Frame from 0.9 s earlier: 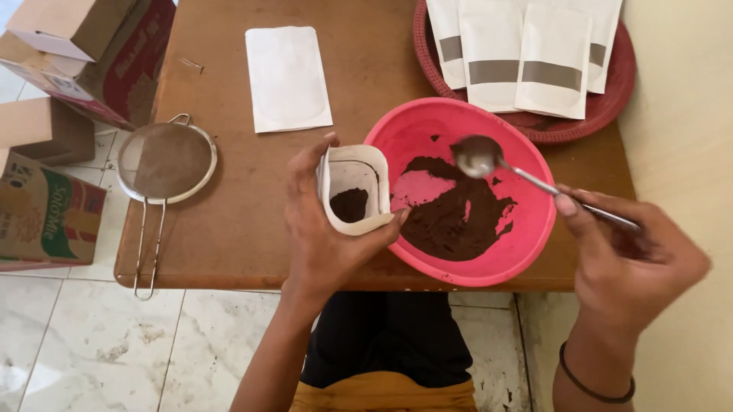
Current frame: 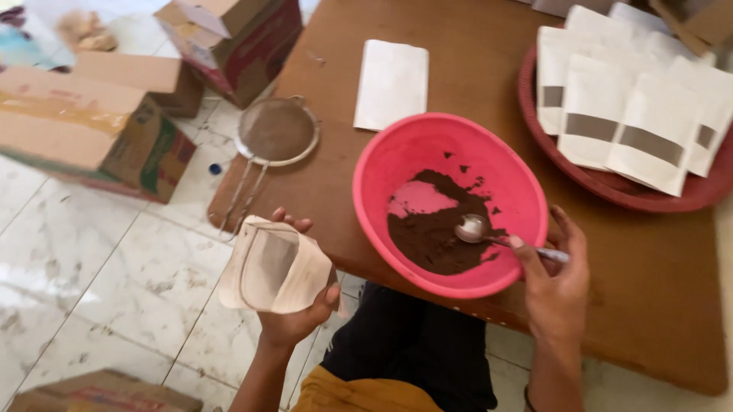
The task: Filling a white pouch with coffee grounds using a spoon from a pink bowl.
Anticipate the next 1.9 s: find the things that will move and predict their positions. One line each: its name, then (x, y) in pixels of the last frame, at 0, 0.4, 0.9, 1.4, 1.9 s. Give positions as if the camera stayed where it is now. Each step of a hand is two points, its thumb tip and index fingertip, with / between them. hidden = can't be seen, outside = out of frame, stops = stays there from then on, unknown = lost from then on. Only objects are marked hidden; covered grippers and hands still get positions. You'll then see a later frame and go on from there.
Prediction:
pink bowl with coffee grounds: (450, 204) (390, 165) (384, 161) stops
metal spoon: (504, 240) (443, 204) (437, 199) stops
white pouch with window: (278, 269) (269, 282) (450, 340) (557, 235) (497, 223)
left hand: (338, 286)/(294, 228) (316, 312)/(279, 231) (435, 379)/(467, 302) (537, 257)/(529, 217) (479, 286)/(473, 259)
right hand: (517, 238)/(555, 210) (457, 207)/(490, 182) (468, 327)/(454, 285) (507, 307)/(524, 281) (474, 292)/(491, 278)

